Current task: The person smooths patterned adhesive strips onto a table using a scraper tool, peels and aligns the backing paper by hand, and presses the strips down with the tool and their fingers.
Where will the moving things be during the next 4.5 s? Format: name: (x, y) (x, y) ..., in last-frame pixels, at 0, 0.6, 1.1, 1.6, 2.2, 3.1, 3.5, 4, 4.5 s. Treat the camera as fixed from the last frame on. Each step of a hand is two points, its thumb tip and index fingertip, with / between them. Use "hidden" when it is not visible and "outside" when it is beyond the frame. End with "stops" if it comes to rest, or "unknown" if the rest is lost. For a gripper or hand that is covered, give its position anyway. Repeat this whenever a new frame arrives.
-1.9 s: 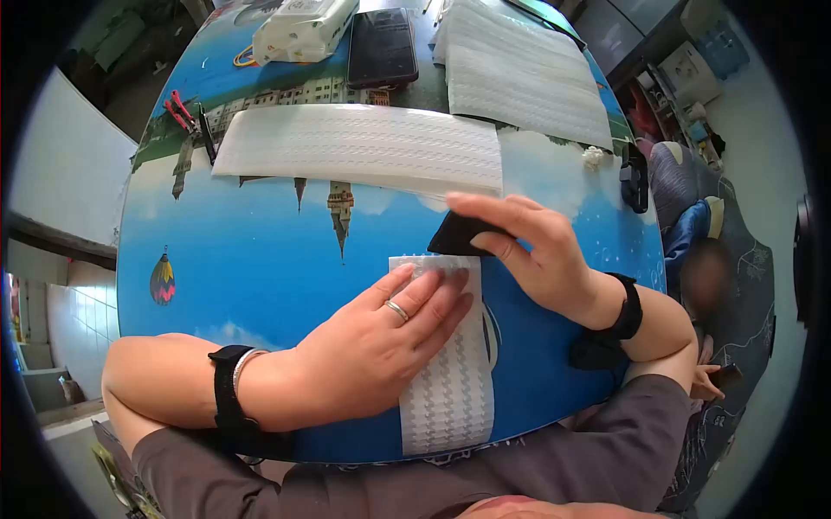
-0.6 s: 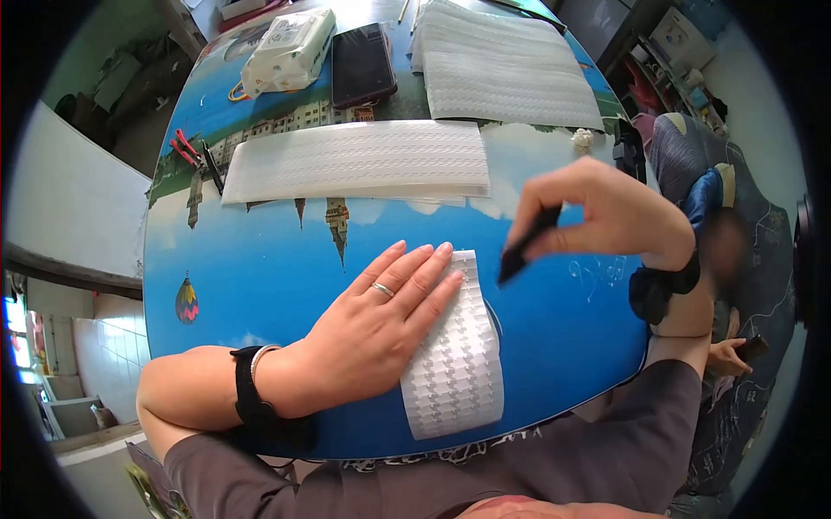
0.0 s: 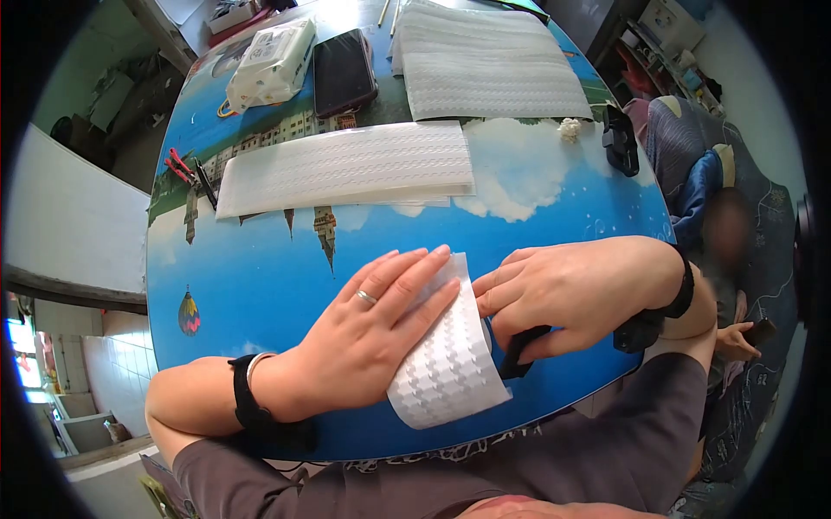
black square scraper: (519, 353) (518, 348) (504, 279) (402, 265) (409, 238) (389, 270) (394, 273) (416, 246) (414, 244)
left hand: (418, 347)/(450, 281) (413, 349)/(443, 289) (426, 366)/(456, 292) (423, 362)/(454, 297) (419, 365)/(456, 297) (418, 369)/(456, 297) (420, 368)/(456, 297) (417, 371)/(453, 298) (414, 364)/(453, 296)
right hand: (528, 362)/(508, 349) (525, 351)/(508, 342) (512, 280)/(486, 264) (432, 259)/(376, 250) (436, 247)/(381, 222) (436, 267)/(377, 264) (433, 263)/(379, 265) (451, 241)/(397, 230) (450, 241)/(399, 235)

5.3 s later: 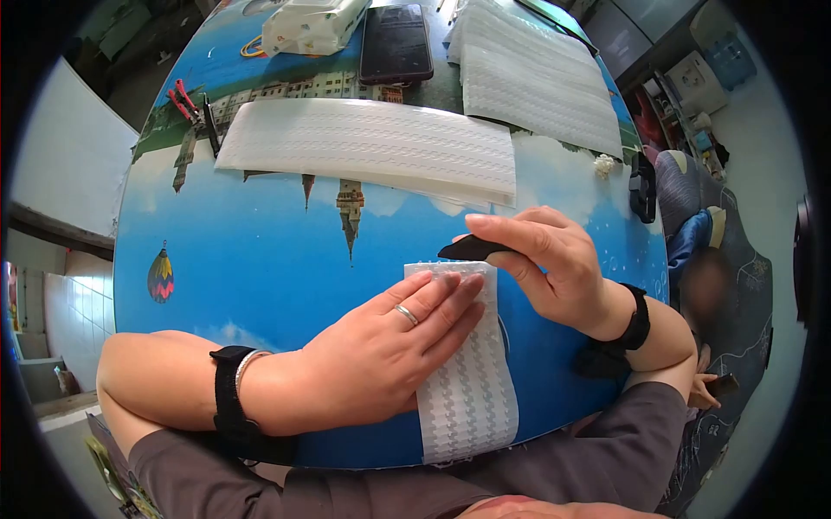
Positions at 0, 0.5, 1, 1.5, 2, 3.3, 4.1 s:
black square scraper: (470, 248) (468, 252) (486, 233) (452, 256) (494, 208) (537, 379) (538, 375)
left hand: (417, 369)/(478, 305) (416, 369)/(473, 306) (414, 370)/(472, 307) (431, 375)/(483, 306) (422, 374)/(480, 306) (437, 364)/(488, 299) (434, 381)/(485, 306)
right hand: (488, 260)/(463, 221) (491, 254)/(457, 225) (491, 237)/(472, 193) (479, 258)/(443, 239) (496, 218)/(486, 161) (545, 382)/(519, 371) (545, 379)/(532, 368)

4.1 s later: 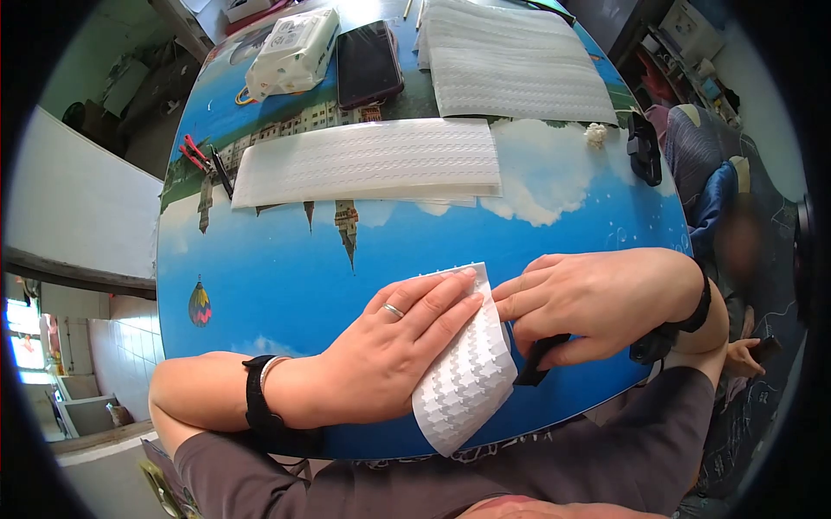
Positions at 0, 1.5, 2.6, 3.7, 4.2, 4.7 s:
black square scraper: (538, 359) (460, 213) (412, 269) (423, 259) (429, 256) (440, 255)
left hand: (441, 372)/(476, 296) (432, 355)/(470, 296) (434, 358)/(474, 297) (432, 357)/(476, 297) stops
right hand: (545, 363)/(531, 352) (469, 239)/(446, 198) (458, 267)/(400, 263) (460, 258)/(412, 247) (461, 255)/(411, 237) (471, 248)/(427, 233)

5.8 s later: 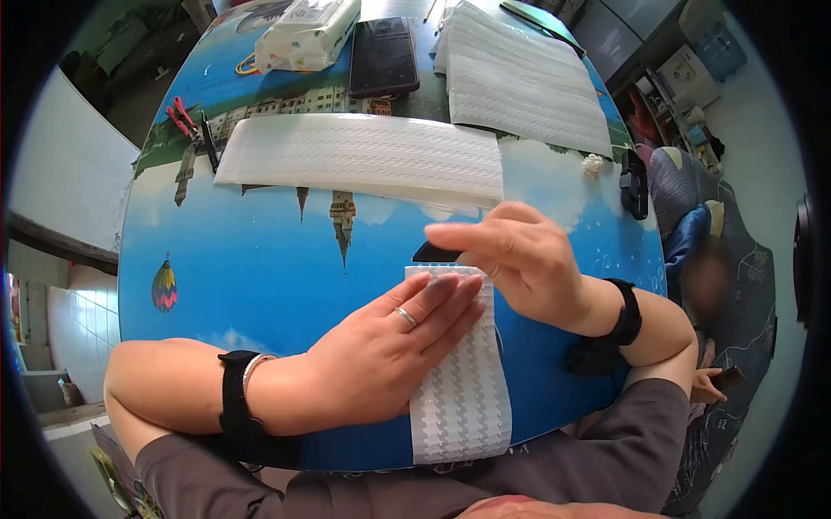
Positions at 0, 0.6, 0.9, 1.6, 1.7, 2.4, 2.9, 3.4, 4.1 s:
black square scraper: (440, 252) (436, 258) (446, 249) (542, 206) (553, 237) (520, 385) (515, 382) (519, 376) (434, 281)
left hand: (418, 363)/(476, 306) (418, 364)/(475, 305) (416, 364)/(474, 305) (425, 364)/(475, 295) (418, 353)/(468, 293) (430, 354)/(473, 291) (423, 362)/(470, 301) (429, 384)/(472, 305) (419, 365)/(471, 313)
right hand: (464, 263)/(426, 233) (466, 260)/(423, 239) (471, 252)/(435, 220) (540, 215)/(538, 180) (554, 251)/(548, 216) (518, 389)/(499, 364) (522, 389)/(513, 364) (524, 380)/(511, 362) (465, 277)/(419, 270)

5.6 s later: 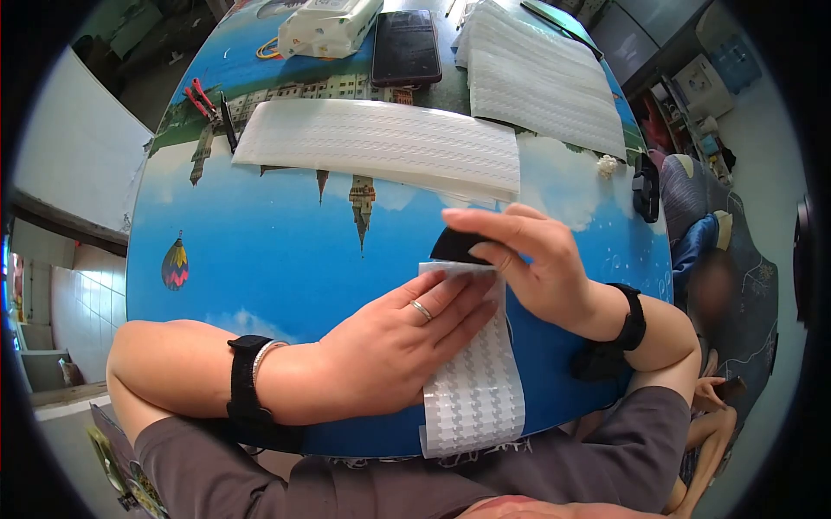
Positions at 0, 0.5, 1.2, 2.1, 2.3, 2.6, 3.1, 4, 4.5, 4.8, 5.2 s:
black square scraper: (462, 247) (454, 258) (467, 252) (536, 176) (556, 182) (561, 347) (525, 372) (551, 353) (467, 253) (476, 229) (433, 263)
white patterned adhesive strip: (471, 361) (472, 360) (470, 360) (468, 358) (469, 358) (467, 343) (465, 352) (468, 360) stops
left hand: (430, 356)/(489, 303) (430, 352)/(486, 299) (428, 346)/(483, 299) (433, 353)/(492, 297) (437, 350)/(493, 292) (450, 346)/(496, 275) (449, 345)/(492, 282) (435, 364)/(486, 294) (433, 359)/(483, 299) stops
right hand: (475, 257)/(440, 229) (482, 258)/(443, 242) (488, 252)/(458, 232) (536, 178)/(525, 136) (553, 197)/(546, 170) (567, 353)/(554, 334) (527, 379)/(516, 352) (556, 354)/(539, 335) (494, 261)/(455, 235) (486, 246)/(453, 215) (477, 259)/(434, 233)

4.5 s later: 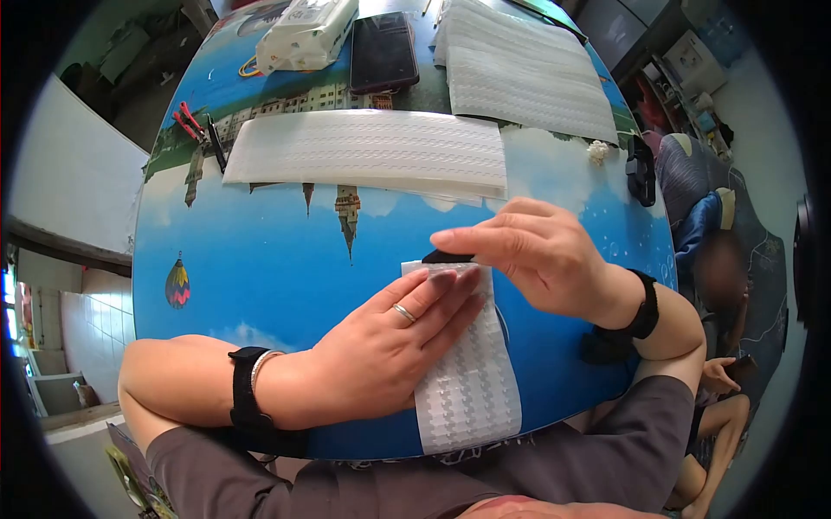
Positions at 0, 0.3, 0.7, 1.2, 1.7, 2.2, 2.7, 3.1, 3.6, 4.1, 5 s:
black square scraper: (449, 256) (457, 230) (416, 267) (417, 259) (447, 241) (437, 253) (475, 226) (458, 244) (441, 244) (445, 248) (488, 212)
left hand: (428, 361)/(473, 299) (429, 357)/(476, 300) (426, 359)/(477, 299) (425, 364)/(481, 299) (427, 366)/(481, 300) (426, 364)/(481, 298) (422, 358)/(474, 298) (423, 357)/(474, 297) (422, 359)/(477, 294) (426, 354)/(474, 297) (416, 372)/(456, 281)
right hand: (479, 261)/(433, 239) (471, 246)/(431, 218) (462, 260)/(411, 239) (461, 263)/(412, 254) (460, 254)/(419, 229) (467, 250)/(425, 230) (482, 232)/(450, 198) (481, 245)/(443, 223) (476, 246)/(437, 228) (475, 248)/(438, 222) (483, 218)/(468, 175)

